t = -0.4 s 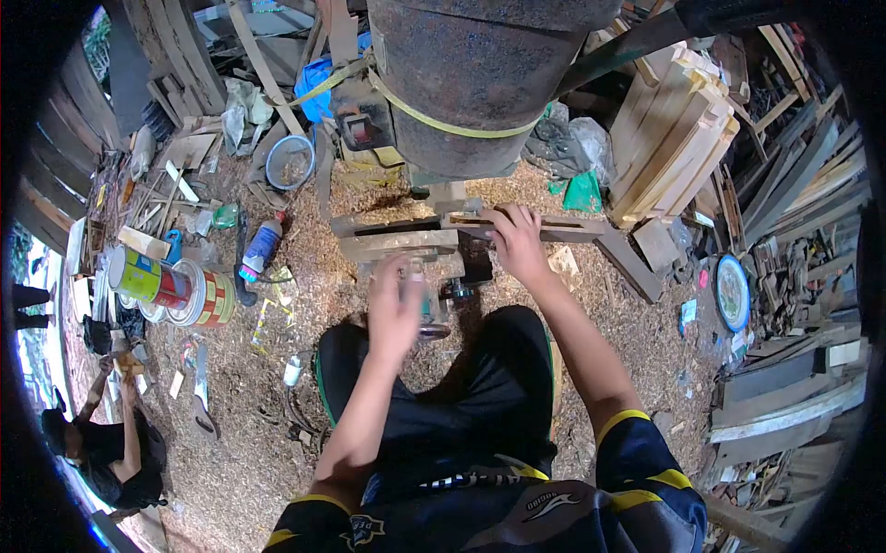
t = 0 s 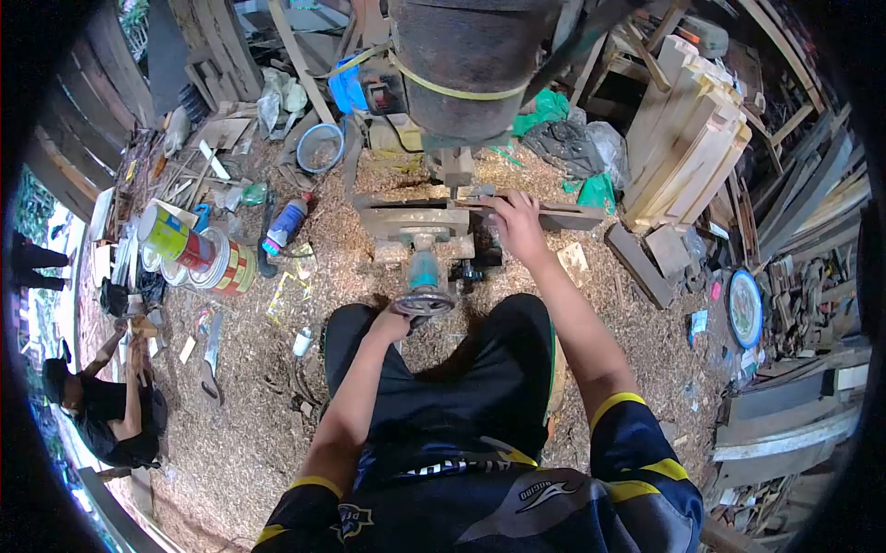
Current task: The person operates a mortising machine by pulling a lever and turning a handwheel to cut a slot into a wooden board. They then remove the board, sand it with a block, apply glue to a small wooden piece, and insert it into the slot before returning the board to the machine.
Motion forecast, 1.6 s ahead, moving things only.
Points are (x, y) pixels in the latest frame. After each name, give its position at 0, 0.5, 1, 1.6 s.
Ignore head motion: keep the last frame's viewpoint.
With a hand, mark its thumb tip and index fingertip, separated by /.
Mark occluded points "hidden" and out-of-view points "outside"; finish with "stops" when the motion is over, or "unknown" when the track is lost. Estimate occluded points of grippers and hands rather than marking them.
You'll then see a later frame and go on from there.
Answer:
dark wooden board with slot: (533, 214) (567, 253) (584, 323) (619, 324)
round metal handwheel: (422, 303) (445, 320) stops
thin dark metal tool: (417, 322) (420, 317) (414, 323) (488, 311)
left hand: (411, 312)/(409, 305) (426, 326)/(421, 317) (418, 325)/(403, 334) (506, 330)/(503, 317)
right hand: (498, 218)/(484, 200) (547, 251)/(546, 230) (568, 317)/(578, 298) (597, 319)/(604, 302)

